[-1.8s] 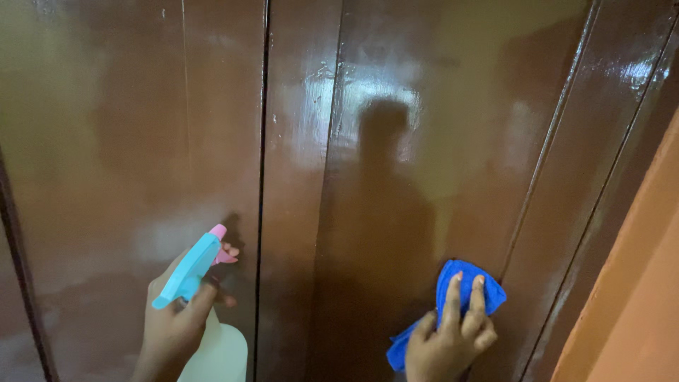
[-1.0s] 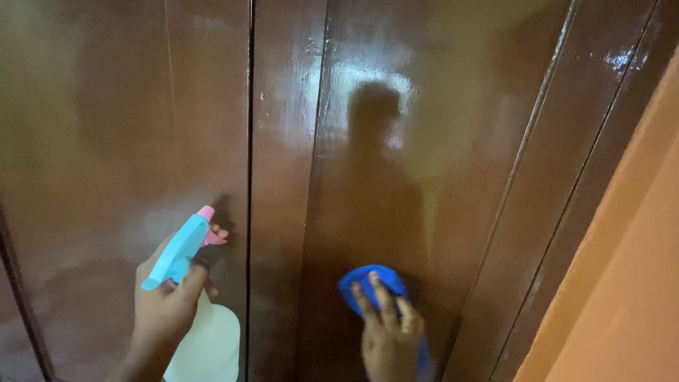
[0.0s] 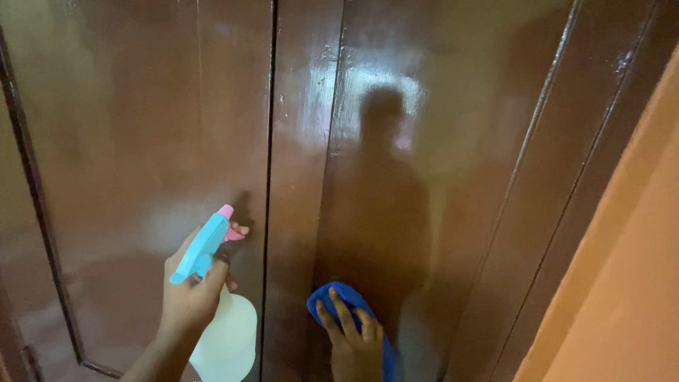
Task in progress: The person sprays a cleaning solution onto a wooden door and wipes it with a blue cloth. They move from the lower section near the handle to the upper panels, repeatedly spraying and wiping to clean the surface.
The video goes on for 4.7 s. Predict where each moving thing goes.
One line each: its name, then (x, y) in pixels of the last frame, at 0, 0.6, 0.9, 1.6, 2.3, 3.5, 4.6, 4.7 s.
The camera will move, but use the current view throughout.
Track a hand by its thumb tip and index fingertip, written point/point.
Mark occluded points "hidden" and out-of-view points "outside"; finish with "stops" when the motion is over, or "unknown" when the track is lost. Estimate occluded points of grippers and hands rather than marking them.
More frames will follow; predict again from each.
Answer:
white spray bottle with blue and pink trigger: (224, 302) (227, 317) (305, 348) outside (209, 265) (213, 264) stops
blue cloth: (348, 318) (451, 337) (513, 360) outside (589, 173) (585, 195) (505, 333) (500, 339)
left hand: (220, 258)/(234, 228) (222, 274)/(242, 240) (311, 301)/(333, 269) (429, 325)/(450, 298) (209, 195)/(235, 184) (210, 197)/(231, 181) (210, 210)/(233, 185) (211, 212)/(234, 185)
right hand: (336, 325)/(319, 300) (453, 358)/(450, 318) outside/(512, 347) outside/(555, 371) (568, 179)/(575, 132) (550, 177)/(581, 142) (474, 334)/(491, 316) (470, 342)/(486, 323)

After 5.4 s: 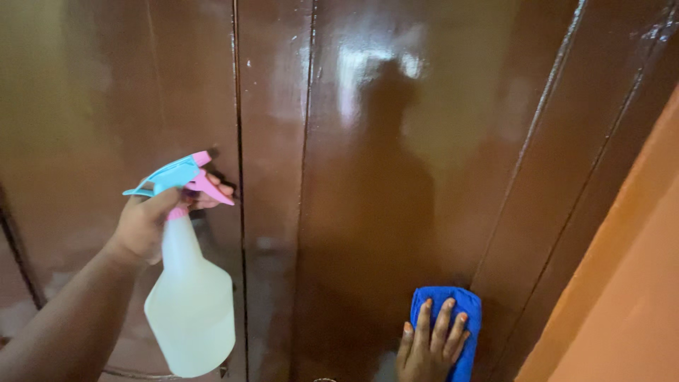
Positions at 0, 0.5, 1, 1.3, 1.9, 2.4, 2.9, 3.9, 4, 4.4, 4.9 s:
blue cloth: (446, 324) (383, 307) (337, 322) (295, 256) (292, 270) (301, 332) (329, 358) (367, 369) (377, 360) (375, 381) (420, 356)
left hand: (184, 195)/(206, 161) (186, 197)/(209, 159) (186, 196)/(210, 158) (186, 193)/(210, 161) (186, 194)/(214, 167) (186, 192)/(213, 177) (187, 188)/(213, 174) (187, 190)/(215, 162) stops
right hand: (406, 325)/(427, 302) (347, 312)/(354, 285) (300, 344)/(294, 320) (279, 270)/(256, 242) (260, 290)/(241, 259) (272, 359)/(247, 334) outside/(291, 374) outside/(319, 373) outside/(335, 361) outside/(340, 377) (409, 370)/(398, 344)

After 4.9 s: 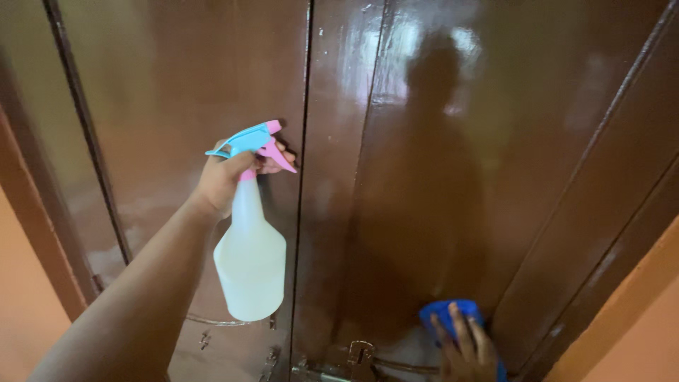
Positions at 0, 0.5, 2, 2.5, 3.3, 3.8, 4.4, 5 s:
white spray bottle with blue and pink trigger: (249, 225) (250, 224) (247, 224) (248, 224) (246, 223) (246, 223) (246, 223) (257, 250)
blue cloth: (458, 329) (444, 365) (565, 331) (524, 381) outside outside outside (475, 334)
left hand: (255, 156)/(278, 130) (253, 160)/(276, 129) (247, 164)/(272, 132) (249, 164)/(274, 131) (248, 161)/(271, 131) (246, 162)/(271, 131) (251, 161)/(274, 131) (274, 184)/(292, 154)
right hand: (447, 341)/(437, 316) (440, 367)/(433, 341) (560, 332)/(572, 297) outside/(520, 358) outside/(475, 368) outside/(525, 365) outside/(518, 374) (473, 352)/(477, 320)

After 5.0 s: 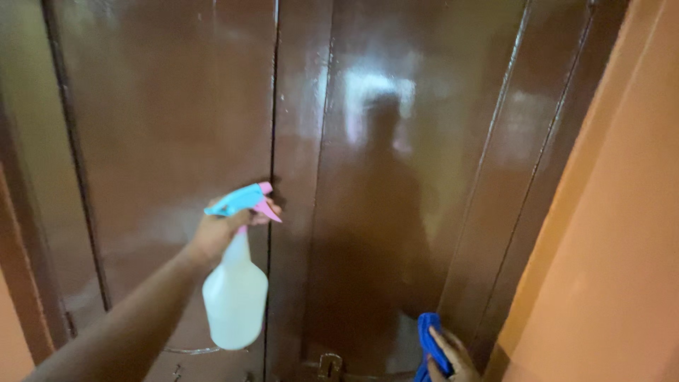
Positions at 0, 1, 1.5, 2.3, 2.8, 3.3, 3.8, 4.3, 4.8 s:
white spray bottle with blue and pink trigger: (236, 270) (164, 252) (82, 240) (7, 27) outside outside outside outside outside
blue cloth: (431, 342) hidden hidden (301, 82) (298, 33) (229, 5) outside outside outside
left hand: (250, 214)/(265, 189) (178, 194)/(191, 148) (85, 185)/(109, 137) outside outside outside outside outside outside
right hand: (431, 358)/(431, 328) (273, 322)/(269, 290) (226, 289)/(227, 256) (291, 84)/(284, 39) (292, 49)/outside (232, 21)/outside outside outside outside

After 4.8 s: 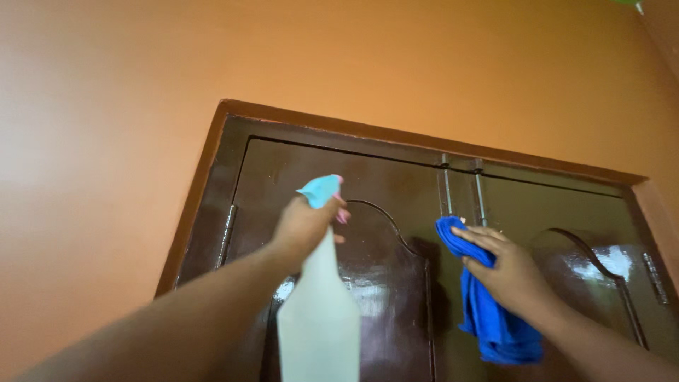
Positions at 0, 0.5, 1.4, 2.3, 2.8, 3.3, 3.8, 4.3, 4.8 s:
white spray bottle with blue and pink trigger: (319, 286) (122, 285) (76, 309) (93, 307) (95, 310) (90, 316) stops
blue cloth: (488, 289) (404, 238) (380, 184) (288, 161) (267, 162) (267, 191) (289, 204) (295, 239) (269, 196)
left hand: (338, 201)/(341, 190) (164, 200)/(194, 178) (119, 220)/(157, 218) (129, 228)/(169, 205) (130, 230)/(168, 208) stops
right hand: (464, 259)/(455, 226) (383, 219)/(385, 192) (357, 157)/(376, 136) (258, 135)/(276, 111) (233, 147)/(237, 119) (232, 188)/(224, 166) (258, 199)/(250, 170) (279, 233)/(246, 223) (242, 181)/(226, 171)

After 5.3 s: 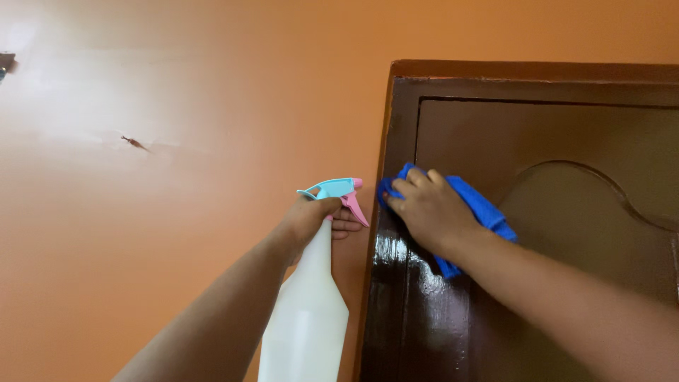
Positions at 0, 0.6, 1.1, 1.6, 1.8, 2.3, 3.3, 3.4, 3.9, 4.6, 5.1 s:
white spray bottle with blue and pink trigger: (311, 278) (308, 286) (307, 283) (306, 288) stops
blue cloth: (446, 218) (461, 309) (484, 219) (485, 308) (491, 289) (501, 260) (547, 340) (550, 335) (544, 262) (593, 219) (607, 238)
right hand: (404, 208)/(390, 197) (422, 310)/(384, 298) (458, 193)/(430, 175) (452, 299)/(420, 276) (464, 283)/(429, 264) (477, 248)/(452, 219) (516, 326)/(485, 291) (516, 323)/(485, 288) (516, 248)/(484, 214) (561, 206)/(528, 180) (590, 199)/(583, 167)

